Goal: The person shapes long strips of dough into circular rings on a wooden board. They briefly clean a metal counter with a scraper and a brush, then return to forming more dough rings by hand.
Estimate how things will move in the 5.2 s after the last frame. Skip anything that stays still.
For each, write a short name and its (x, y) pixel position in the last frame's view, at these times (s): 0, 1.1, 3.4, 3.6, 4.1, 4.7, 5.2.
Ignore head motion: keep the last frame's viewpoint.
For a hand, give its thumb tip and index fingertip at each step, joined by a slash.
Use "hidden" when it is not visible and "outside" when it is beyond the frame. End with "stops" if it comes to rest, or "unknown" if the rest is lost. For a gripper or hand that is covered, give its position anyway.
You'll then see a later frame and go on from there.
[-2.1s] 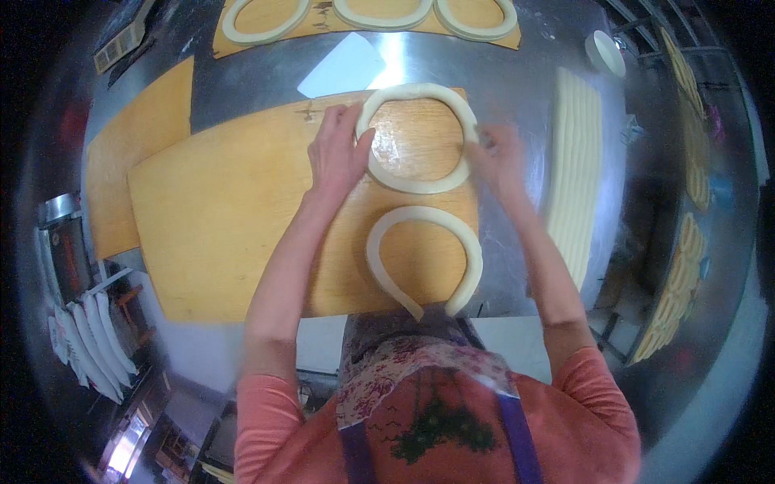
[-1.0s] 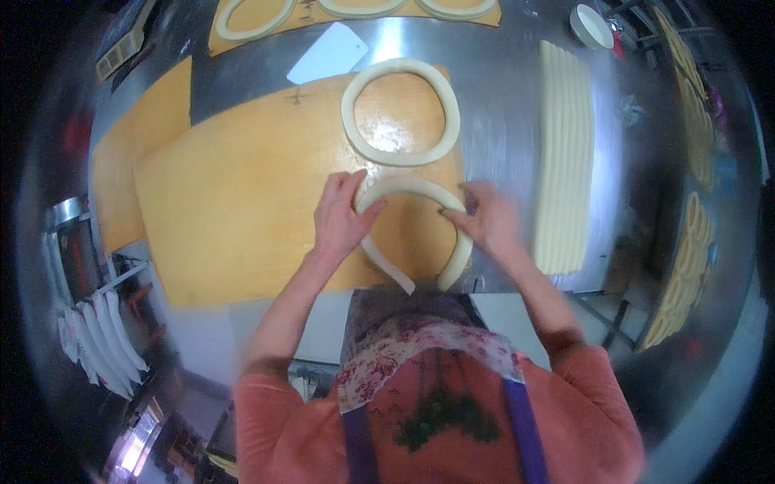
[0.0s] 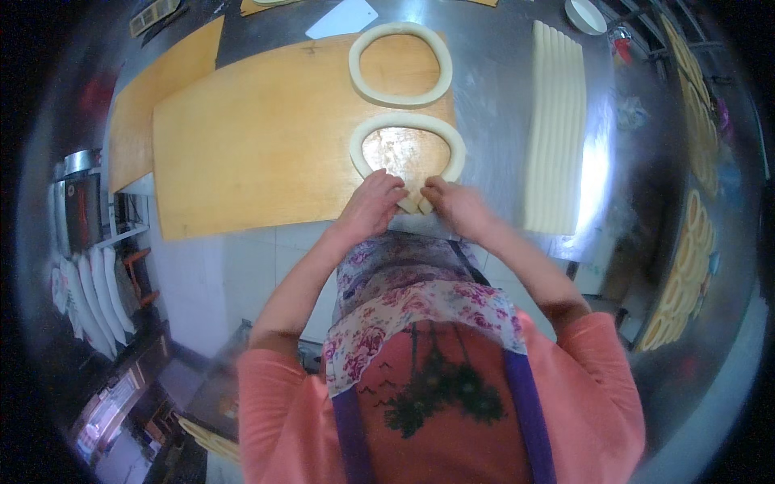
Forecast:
left hand: (391, 208)/(406, 194) (401, 211)/(409, 195) (411, 212)/(411, 200) (407, 205)/(412, 193) (390, 189)/(399, 184) (389, 181)/(397, 177) (397, 200)/(406, 183)
right hand: (441, 206)/(430, 193) (427, 214)/(420, 198) (430, 203)/(428, 196) (432, 200)/(431, 193) (429, 198)/(426, 181) (413, 214)/(403, 187) (577, 68)/(593, 56)

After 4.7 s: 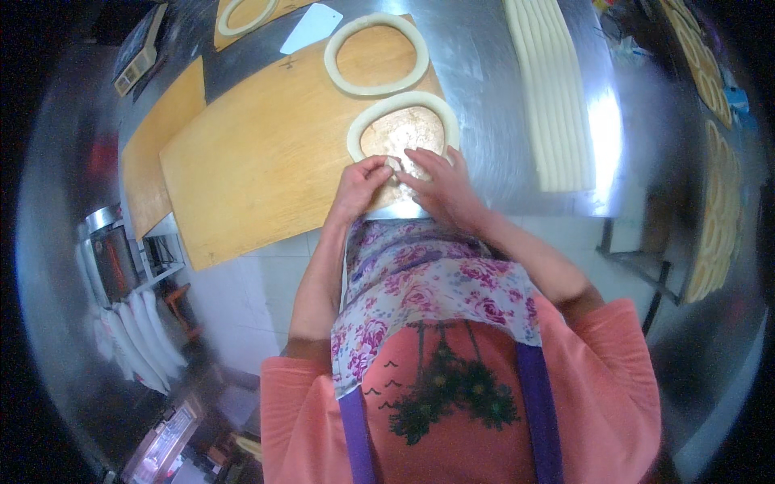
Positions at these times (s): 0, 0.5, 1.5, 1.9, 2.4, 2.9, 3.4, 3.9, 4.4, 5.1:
pale dough strip curved into a ring: (403, 138) (397, 143) (386, 160) (394, 158) (387, 162) (391, 157) stops
left hand: (390, 170)/(397, 165) (402, 187)/(407, 168) (395, 197)/(395, 187) (391, 193)/(393, 184) (383, 190)/(385, 181) (387, 189)/(389, 179) (398, 205)/(399, 195) (402, 199)/(399, 190) stops
right hand: (421, 197)/(403, 172) (552, 15)/outside (513, 44)/(516, 13) (404, 219)/(393, 182) (397, 232)/(390, 195) (416, 220)/(410, 192) (421, 203)/(414, 193) (419, 194)/(414, 185) stops

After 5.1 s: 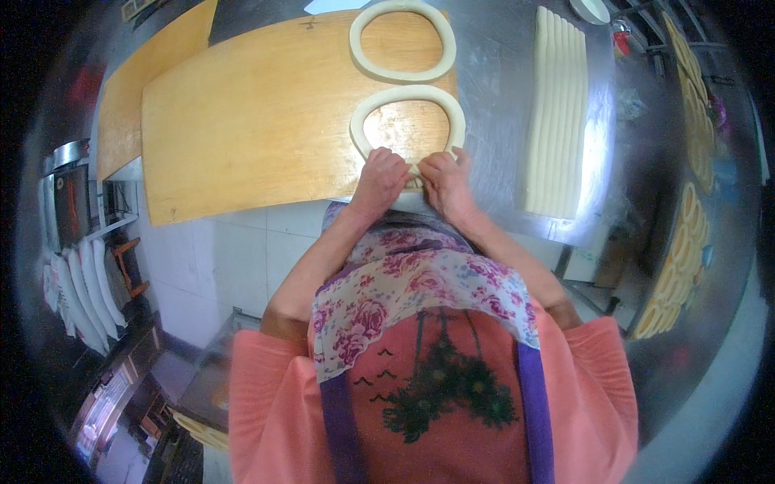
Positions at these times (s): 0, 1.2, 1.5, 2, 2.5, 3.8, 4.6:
left hand: (411, 177)/(408, 171) (405, 189)/(406, 173) (407, 180)/(409, 167) (409, 178)/(410, 169) (395, 180)/(408, 165) (416, 167)/(426, 144) (413, 212)/(427, 183)
right hand: (424, 178)/(420, 171) (430, 192)/(427, 176) (426, 178)/(426, 167) (423, 177)/(419, 167) (416, 186)/(419, 170) (422, 187)/(422, 177) (464, 136)/(477, 124)

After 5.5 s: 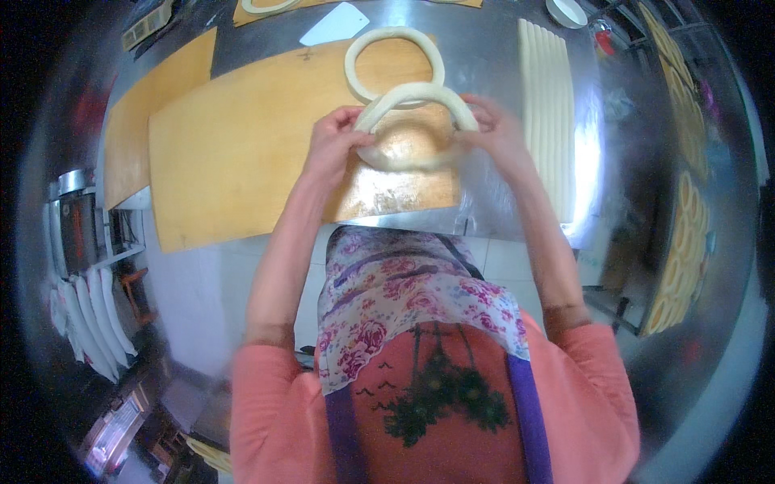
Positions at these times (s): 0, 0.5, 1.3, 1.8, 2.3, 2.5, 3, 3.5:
pale dough strip curved into a ring: (414, 126) (411, 159) stops
left hand: (367, 143)/(371, 123) (378, 141)/(370, 122) (399, 129)/(394, 112) (402, 132)/(400, 115) (401, 131)/(401, 115) (401, 131)/(401, 114) (384, 142)/(377, 119) (392, 134)/(384, 115)
right hand: (457, 143)/(457, 108) (444, 150)/(451, 130) (418, 128)/(422, 115) (413, 128)/(417, 119) (408, 122)/(414, 116) (407, 119)/(413, 114) (426, 132)/(434, 122) (419, 127)/(429, 114)

